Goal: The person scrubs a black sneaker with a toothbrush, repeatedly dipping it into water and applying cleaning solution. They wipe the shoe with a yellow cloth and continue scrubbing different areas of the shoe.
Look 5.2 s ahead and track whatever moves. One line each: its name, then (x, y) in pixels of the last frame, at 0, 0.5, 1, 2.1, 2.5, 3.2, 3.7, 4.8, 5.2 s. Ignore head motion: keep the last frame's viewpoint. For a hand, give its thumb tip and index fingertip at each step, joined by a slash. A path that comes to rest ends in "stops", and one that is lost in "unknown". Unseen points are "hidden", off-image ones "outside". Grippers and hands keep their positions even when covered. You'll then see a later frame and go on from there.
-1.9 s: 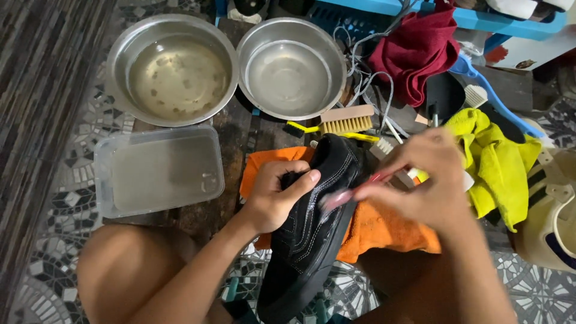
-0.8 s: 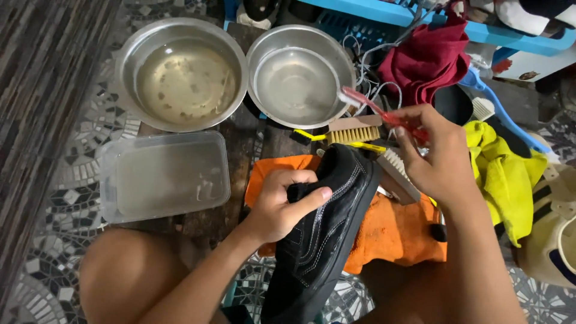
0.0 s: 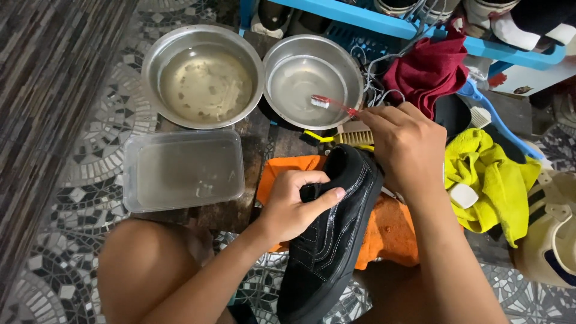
black sneaker: (329, 236) (327, 236) (331, 239) (327, 236) (326, 229) stops
red toothbrush: (355, 112) (354, 111) (373, 127) (421, 136) (443, 179) (417, 219) (366, 234) (372, 224) (362, 233)
left hand: (342, 191)/(330, 201) (339, 191)/(331, 188) (340, 193)/(334, 181) (334, 187)/(332, 173) (330, 175)/(309, 196) (342, 175)/(333, 173) (342, 174)/(305, 191) stops
right hand: (378, 125)/(361, 121) (374, 121)/(362, 121) (397, 138)/(379, 138) (435, 147)/(433, 137) (446, 177)/(440, 184) (414, 229)/(437, 214) (338, 247)/(394, 224) (343, 231)/(409, 218) (341, 249)/(405, 236)

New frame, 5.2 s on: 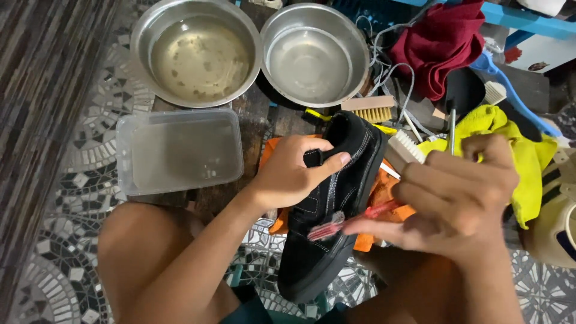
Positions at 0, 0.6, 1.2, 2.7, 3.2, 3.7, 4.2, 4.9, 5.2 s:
red toothbrush: (367, 214) (374, 218) (382, 199) (389, 185) (398, 169) (371, 208) (401, 182) (386, 190) (386, 191)
left hand: (348, 155)/(309, 173) (352, 158)/(329, 181) (347, 158)/(340, 155) (348, 157)/(344, 165) (347, 156)/(345, 164) (346, 156)/(323, 179) (346, 158)/(338, 149) (342, 157)/(334, 150) (342, 157)/(334, 154)
right hand: (344, 231)/(413, 218) (354, 238)/(392, 210) (363, 219)/(404, 195) (376, 198)/(427, 177) (387, 177)/(422, 164) (353, 231)/(393, 199) (391, 195)/(423, 175) (376, 205)/(409, 182) (377, 204)/(409, 184)

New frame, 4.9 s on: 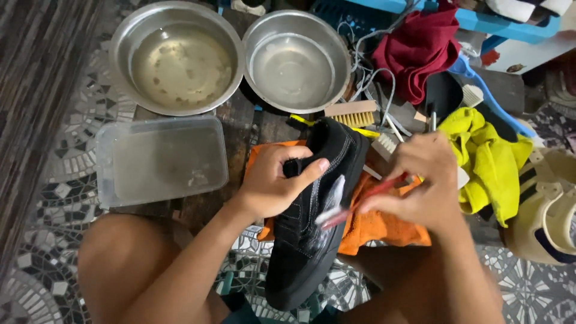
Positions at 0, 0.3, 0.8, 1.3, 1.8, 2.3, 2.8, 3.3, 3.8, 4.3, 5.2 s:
red toothbrush: (369, 194) (369, 195) (394, 157) (365, 196) (382, 170) (385, 168) (372, 173) (399, 141) (387, 157) (364, 175) (385, 158)
left hand: (324, 163)/(318, 156) (325, 163)/(318, 159) (323, 158)/(323, 169) (323, 161)/(316, 154) (321, 160)/(314, 151) (321, 160)/(313, 151) (329, 153)/(306, 183) (326, 155)/(303, 187) (322, 154)/(295, 185) (321, 158)/(297, 180) (322, 155)/(291, 185)
right hand: (359, 209)/(391, 186) (360, 208)/(390, 188) (381, 168)/(424, 159) (358, 205)/(390, 192) (377, 177)/(412, 168) (378, 170)/(403, 167) (358, 179)/(394, 169) (381, 144)/(418, 142) (368, 162)/(401, 154) (355, 187)/(384, 169) (366, 168)/(401, 154)

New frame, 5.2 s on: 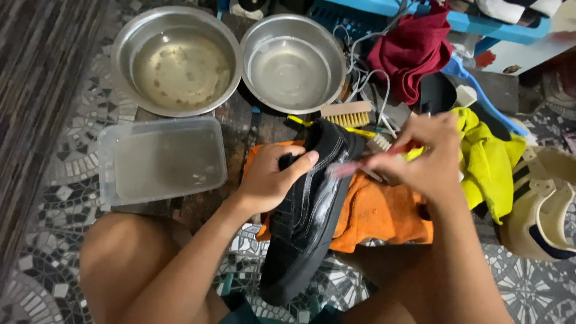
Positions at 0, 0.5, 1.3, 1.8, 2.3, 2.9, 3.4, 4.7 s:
red toothbrush: (380, 157) (355, 183) (369, 170) (347, 212) (371, 183) (374, 157) (369, 166) (386, 155)
left hand: (318, 154)/(288, 183) (320, 153)/(288, 185) (320, 159)/(310, 161) (324, 158)/(284, 177) (319, 158)/(301, 180) (321, 158)/(287, 179) (324, 154)/(292, 186) (324, 160)/(324, 174)
right hand: (361, 167)/(395, 154) (342, 196)/(374, 172) (355, 182)/(396, 161) (326, 237)/(369, 207) (364, 192)/(391, 175) (361, 170)/(400, 151) (355, 176)/(387, 162) (381, 160)/(401, 156)

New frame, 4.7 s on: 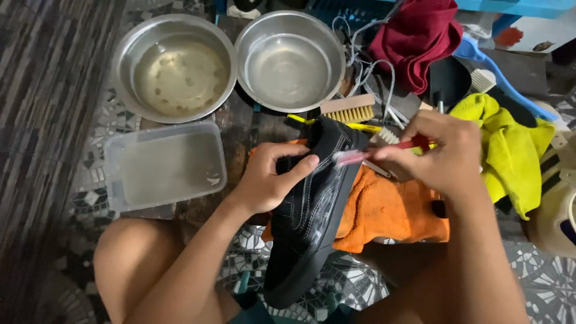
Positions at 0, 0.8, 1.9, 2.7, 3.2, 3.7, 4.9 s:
red toothbrush: (387, 149) (370, 152) (387, 143) (392, 143) (377, 163) (381, 166) (359, 203)
left hand: (317, 160)/(321, 174) (318, 157)/(305, 176) (313, 156)/(288, 175) (310, 156)/(297, 178) (310, 155)/(295, 179) (312, 155)/(294, 179) (314, 156)/(287, 173)
right hand: (381, 156)/(405, 150) (358, 160)/(378, 153) (371, 147)/(390, 145) (374, 147)/(391, 144) (357, 171)/(377, 168) (367, 173)/(385, 166) (347, 222)/(370, 197)

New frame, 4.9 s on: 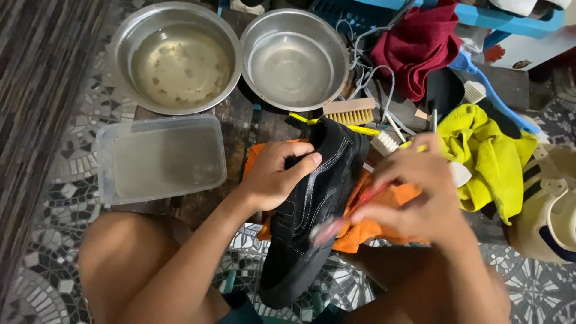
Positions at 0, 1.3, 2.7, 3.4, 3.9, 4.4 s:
black sneaker: (310, 212) (307, 212) (313, 216) (309, 198) (302, 200) (306, 211)
red toothbrush: (359, 203) (365, 180) (392, 197) (385, 202) (380, 203) (380, 203)
yellow cloth: (489, 158) (489, 158) (489, 158) (489, 158) (471, 153) (472, 128)
left hand: (320, 155)/(291, 171) (318, 156)/(285, 175) (322, 155)/(313, 180) (310, 156)/(313, 148) (304, 156)/(309, 154) (312, 156)/(315, 168)
right hand: (351, 221)/(374, 198) (359, 192)/(383, 173) (385, 205)/(404, 193) (419, 192)/(435, 198) (518, 151)/(533, 141) (452, 138)/(476, 123)

